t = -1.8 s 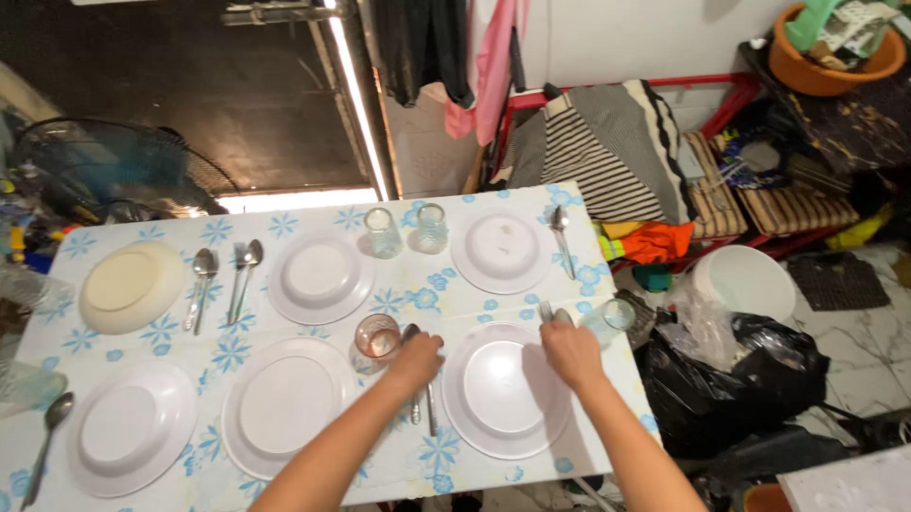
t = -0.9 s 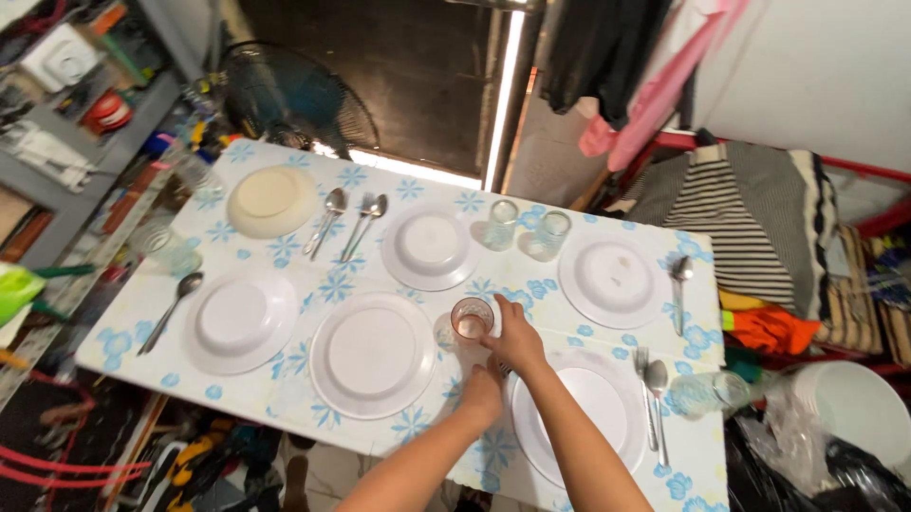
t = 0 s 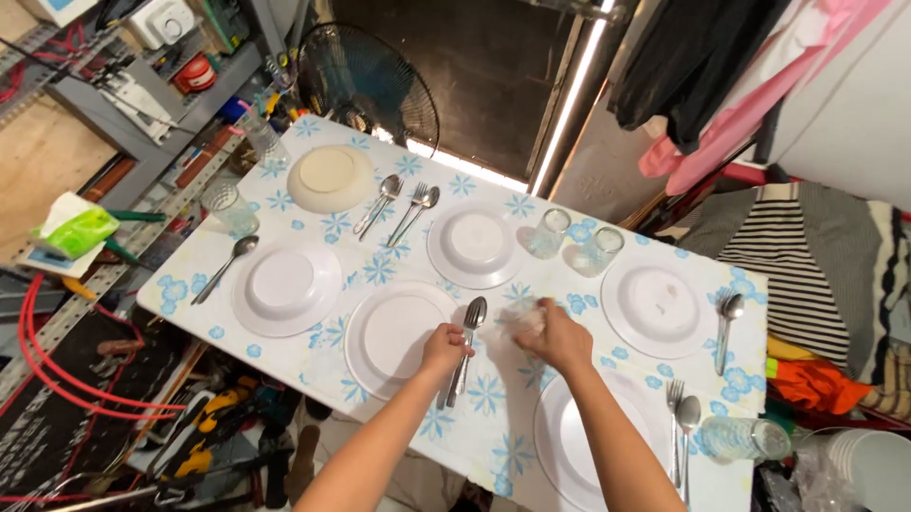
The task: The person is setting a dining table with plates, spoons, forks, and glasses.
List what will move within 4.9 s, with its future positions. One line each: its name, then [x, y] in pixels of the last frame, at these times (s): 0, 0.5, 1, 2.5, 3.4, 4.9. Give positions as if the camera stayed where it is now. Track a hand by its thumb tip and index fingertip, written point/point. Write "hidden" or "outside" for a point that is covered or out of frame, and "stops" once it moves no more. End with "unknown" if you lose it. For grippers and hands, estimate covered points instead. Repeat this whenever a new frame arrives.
pink drinking glass: [524, 324] [507, 338] [481, 347] [496, 339] stops
metal spoon and fork pair: [464, 350] [445, 346] [387, 325] [337, 302] [341, 301] [344, 304]
left hand: [468, 347]/[461, 330] [445, 343]/[440, 330] [387, 335]/[382, 322] [327, 303]/[328, 293] [342, 318]/[347, 305] [229, 226]/[196, 216]
right hand: [516, 341]/[541, 302] [480, 346]/[477, 345] [461, 329]/[467, 313] [410, 344]/[418, 339] [413, 350]/[417, 346] [415, 350]/[419, 349]

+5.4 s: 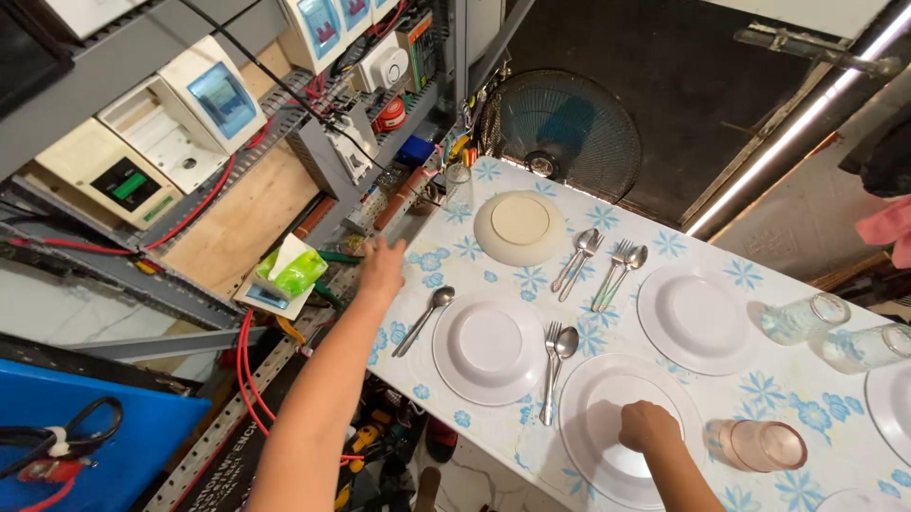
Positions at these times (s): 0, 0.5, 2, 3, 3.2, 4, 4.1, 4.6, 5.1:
clear textured glass: [373, 253] [384, 258] [393, 263] stops
clear greenish glass: outside outside outside outside outside [817, 473] stops
left hand: [398, 282]/[401, 248] [420, 274]/[413, 229] [688, 489]/[706, 492] outside/[756, 511] outside/[749, 504] outside outside outside outside
right hand: [636, 431]/[632, 429] [634, 432]/[630, 430] outside outside outside [818, 498]/[860, 459] outside/[904, 496] outside outside

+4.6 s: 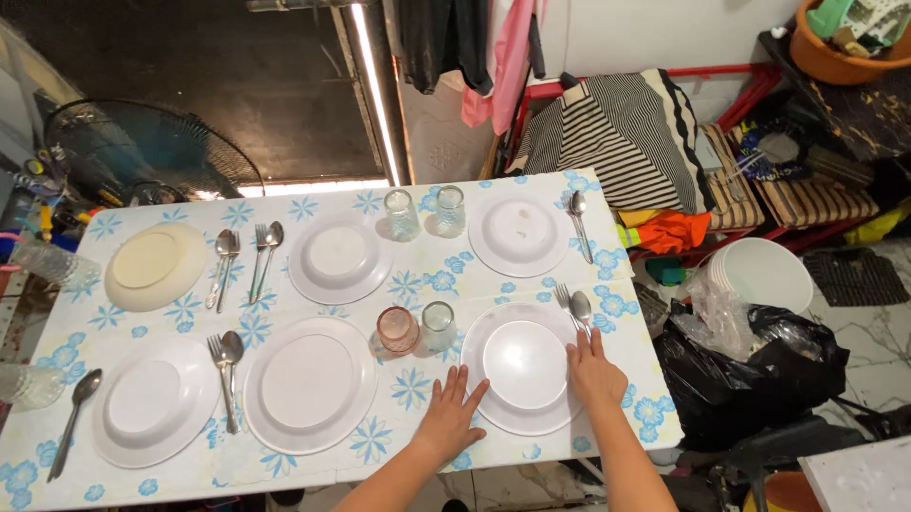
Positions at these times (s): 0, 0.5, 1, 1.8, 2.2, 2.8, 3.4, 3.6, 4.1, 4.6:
metal fork: [569, 313] [580, 317] [595, 330] [638, 327] [623, 324] [618, 328] [615, 324] [615, 324] [615, 323] [620, 335]
metal spoon: [584, 317] [594, 317] [606, 319] [605, 333] [605, 333] [606, 323] [597, 318] [595, 319] [598, 322] [604, 336]
left hand: [483, 435]/[486, 379] [495, 424]/[496, 370] [496, 415]/[493, 363] [482, 436]/[493, 366] stops
right hand: [572, 347]/[582, 329] [584, 354]/[596, 335] [604, 377]/[600, 356] [641, 344]/[645, 341] [626, 339]/[632, 337] [598, 361]/[603, 342] [604, 364]/[599, 340] [610, 364]/[601, 340] [611, 347]/[615, 335] [564, 383]/[560, 372]

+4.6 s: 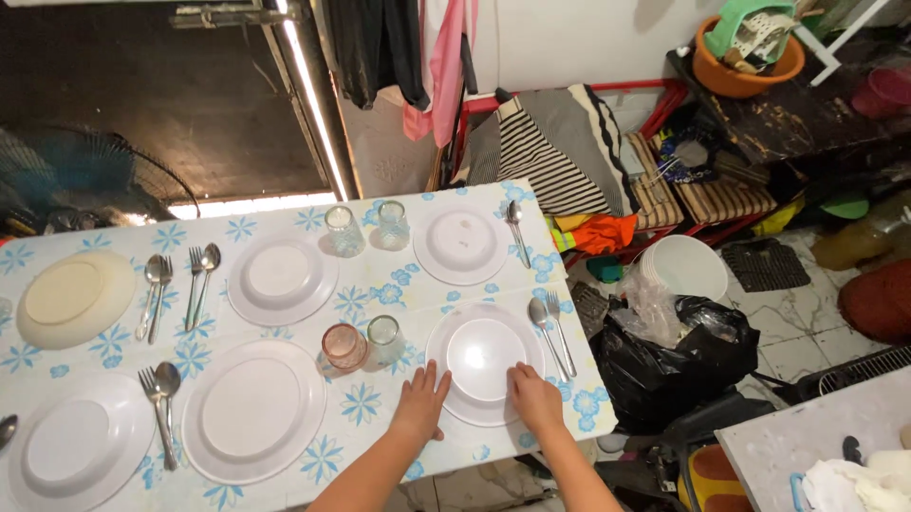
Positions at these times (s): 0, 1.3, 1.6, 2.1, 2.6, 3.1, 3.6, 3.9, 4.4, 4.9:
metal spoon: [518, 230] [525, 208] [524, 207] [530, 207] [533, 205] [531, 194] stops
metal fork: hidden [520, 189] [520, 189] [520, 189] [520, 189] [520, 189] [520, 189] [520, 189] [520, 189] [520, 209]
left hand: [437, 437]/[447, 367] [416, 288]/[409, 269] [410, 312]/[410, 276] [406, 306]/[407, 278] [407, 315]/[408, 285] [406, 311]/[408, 284] [406, 308]/[408, 289] [406, 312]/[409, 285] stops
right hand: [516, 380]/[512, 370] [528, 251]/[526, 252] [530, 232]/[534, 230] [532, 228]/[538, 230] [539, 226]/[541, 227] [523, 225]/[526, 225] [525, 246]/[529, 244] [567, 223]/[569, 219] [536, 229]/[541, 232] [530, 245]/[533, 241]

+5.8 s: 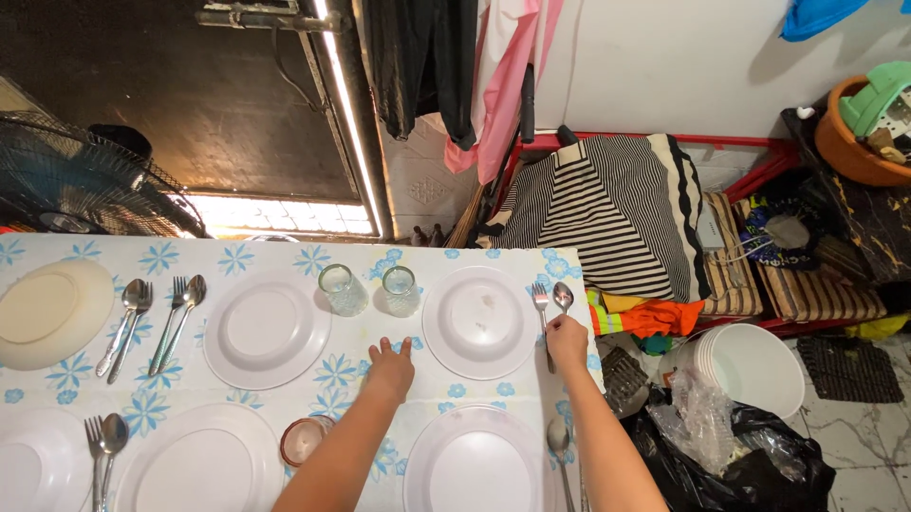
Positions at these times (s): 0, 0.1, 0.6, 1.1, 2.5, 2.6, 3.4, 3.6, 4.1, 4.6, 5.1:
metal spoon: [564, 304] [564, 303] [559, 306] [557, 316] [495, 322] stops
metal fork: [168, 323] [168, 323] [168, 323] [168, 323] [161, 303] [166, 303] [177, 306] [172, 306] [160, 303] [172, 305] [186, 310]
metal spoon: [184, 317] [184, 317] [184, 317] [184, 317] [166, 299] [172, 299] [186, 305] [183, 306] [168, 320] stops
left hand: [391, 393]/[402, 349] [391, 396]/[402, 348] [391, 392]/[400, 353] [402, 394]/[406, 340] [177, 338]/[178, 320] [180, 343]/[182, 322] [194, 332]/[196, 326] [190, 335]/[195, 325] [187, 331]/[179, 329] [169, 324]/[159, 321] [175, 328]/[178, 327]
right hand: [551, 325]/[550, 326] [559, 315]/[562, 317] [560, 323]/[566, 319] [557, 309]/[558, 306] [270, 339]/[268, 314] [273, 340]/[267, 315] [276, 344]/[264, 314] stops

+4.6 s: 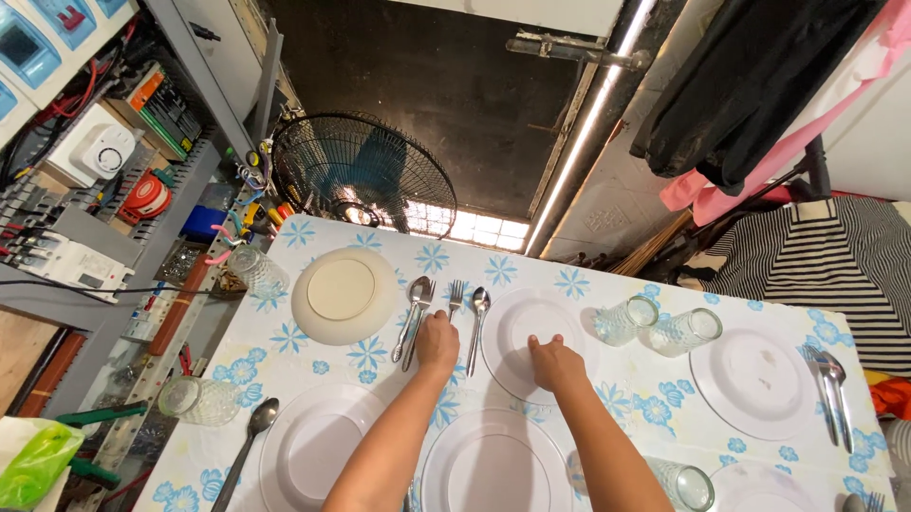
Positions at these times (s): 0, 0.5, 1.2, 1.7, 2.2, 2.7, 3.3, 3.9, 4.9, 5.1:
metal fork: [453, 306] [463, 313] [460, 329] stops
metal spoon: [413, 313] [413, 313] [416, 301] [417, 303] [418, 301] [412, 300] [406, 296] stops
metal fork: [420, 321] [420, 321] [420, 321] [420, 312] [418, 310] [421, 327] [421, 327] [421, 327] [423, 302] [423, 298]
left hand: [451, 324]/[442, 319] [456, 328]/[457, 327] [409, 317]/[405, 311] [403, 320]/[403, 314] [406, 324]/[404, 318] [397, 313]/[401, 312] [399, 315]/[398, 300] [392, 317]/[390, 310] [423, 314]/[418, 306] [420, 317]/[414, 304]

